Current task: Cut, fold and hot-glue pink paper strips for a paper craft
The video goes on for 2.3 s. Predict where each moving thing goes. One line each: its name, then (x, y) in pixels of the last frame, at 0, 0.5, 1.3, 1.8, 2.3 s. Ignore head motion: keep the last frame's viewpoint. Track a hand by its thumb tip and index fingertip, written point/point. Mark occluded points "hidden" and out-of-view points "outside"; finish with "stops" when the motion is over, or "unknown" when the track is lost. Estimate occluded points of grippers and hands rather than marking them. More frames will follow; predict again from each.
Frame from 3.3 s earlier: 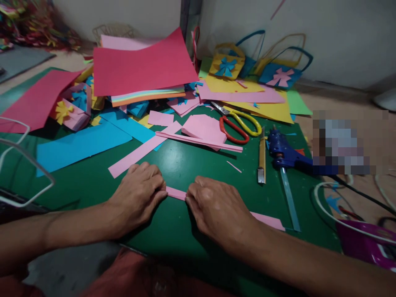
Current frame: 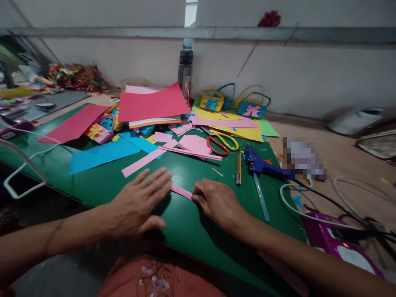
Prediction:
folded pink paper strip: (185, 193) (196, 199) (197, 195) (199, 200) (186, 193)
left hand: (163, 216)/(169, 181) (172, 237)/(184, 194) (158, 236)/(171, 193) (179, 224)/(192, 192) (190, 244)/(206, 205)
right hand: (195, 194)/(196, 198) (213, 215)/(206, 206) (251, 227)/(229, 214) (226, 222)/(212, 209) (285, 202)/(257, 188)

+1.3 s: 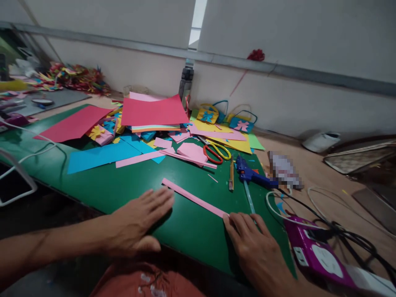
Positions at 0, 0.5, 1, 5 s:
folded pink paper strip: (194, 199) (197, 203) (185, 197) (189, 200)
left hand: (159, 237)/(172, 196) (179, 225)/(191, 195) (188, 245)/(203, 208) (184, 195)/(184, 204)
right hand: (243, 229)/(223, 217) (221, 224)/(208, 213) (270, 206)/(247, 194) unknown

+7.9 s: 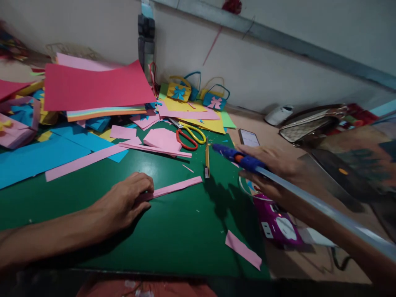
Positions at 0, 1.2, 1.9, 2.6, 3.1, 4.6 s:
folded pink paper strip: (158, 192) (165, 188) (169, 187) (164, 189) (162, 190) (158, 192)
blue hot glue gun: (240, 159) (222, 163) stops
left hand: (148, 199)/(150, 199) (148, 193)/(163, 195) (177, 229)/(176, 193) (170, 219)/(168, 195) (163, 217)/(161, 199) (160, 217)/(167, 200)
right hand: (242, 168)/(232, 156) (201, 198)/(181, 186) (189, 200)/(176, 188) (212, 192)/(195, 183) (212, 190)/(202, 183) (199, 183)/(198, 184)

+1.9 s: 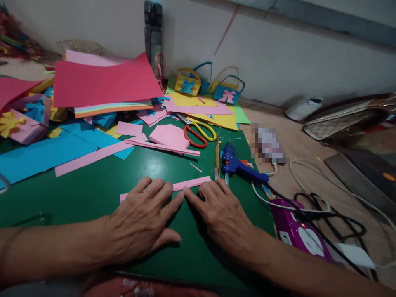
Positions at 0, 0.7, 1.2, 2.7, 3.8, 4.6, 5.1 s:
folded pink paper strip: (174, 187) (170, 189) (167, 190) (163, 192) (164, 206) (163, 206) (163, 203)
blue hot glue gun: (234, 163) (234, 163) (234, 163) (234, 163) (234, 163) (235, 166) (244, 154)
left hand: (182, 233)/(182, 194) (175, 221)/(174, 196) (168, 219)/(166, 199) (165, 218)/(172, 201) (163, 196)/(158, 186) (159, 195)/(160, 201) (160, 193)/(161, 201)
right hand: (196, 202)/(182, 188) (222, 195)/(203, 184) (222, 192)/(210, 184) (208, 184)/(206, 186) (191, 186)/(188, 186) (253, 180)/(247, 164) (258, 170)/(247, 149)

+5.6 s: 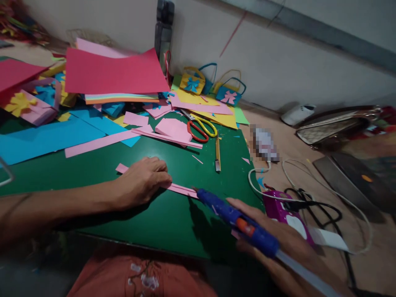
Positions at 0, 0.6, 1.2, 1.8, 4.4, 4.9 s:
blue hot glue gun: (234, 173) (214, 220) (207, 219) (212, 199) (221, 207) (215, 203)

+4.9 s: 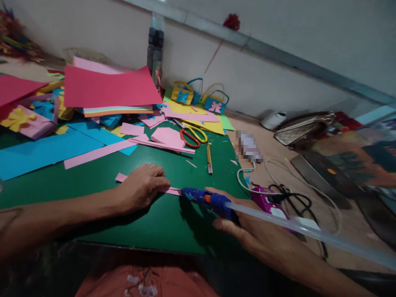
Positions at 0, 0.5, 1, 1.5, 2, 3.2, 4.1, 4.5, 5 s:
folded pink paper strip: (170, 191) (165, 189) (162, 186) (169, 187) (169, 187) (161, 186) (159, 186) (159, 184) (165, 182)
blue hot glue gun: (209, 200) (249, 152) (220, 151) (225, 155) stops
left hand: (164, 183)/(166, 190) (162, 182)/(166, 188) (157, 179)/(161, 185) (157, 179)/(166, 186) (157, 183)/(166, 189) (157, 179)/(155, 185) (156, 178)/(154, 184) (157, 178)/(156, 181) (161, 176)/(158, 181)
right hand: (216, 217)/(203, 192) (259, 157)/(252, 140) (236, 152)/(224, 142) (192, 188)/(178, 180) (184, 194)/(175, 185) (168, 182)/(181, 184) (188, 190)/(198, 194) (200, 183)/(206, 192) (180, 189)/(175, 190)

